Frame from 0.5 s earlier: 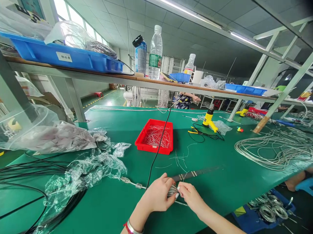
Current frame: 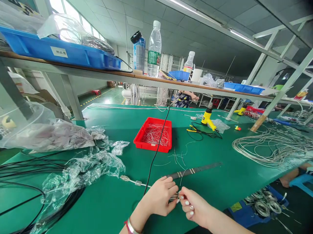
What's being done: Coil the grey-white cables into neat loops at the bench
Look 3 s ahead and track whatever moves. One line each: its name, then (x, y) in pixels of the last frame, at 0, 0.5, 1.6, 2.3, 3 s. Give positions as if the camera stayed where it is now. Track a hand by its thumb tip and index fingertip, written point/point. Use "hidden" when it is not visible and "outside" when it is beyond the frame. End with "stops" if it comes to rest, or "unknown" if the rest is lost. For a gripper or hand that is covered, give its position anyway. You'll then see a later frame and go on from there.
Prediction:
coiled grey-white cable: (174, 197) (173, 196) (174, 192) (172, 193) (171, 187)
left hand: (175, 201)/(174, 198) (172, 204)/(175, 197) (174, 197)/(176, 190) (173, 199)/(176, 192) (173, 189)/(174, 184)
right hand: (180, 191)/(183, 199) (181, 194)/(185, 201) (179, 183)/(180, 196) (176, 188)/(183, 198) (175, 177)/(173, 180)

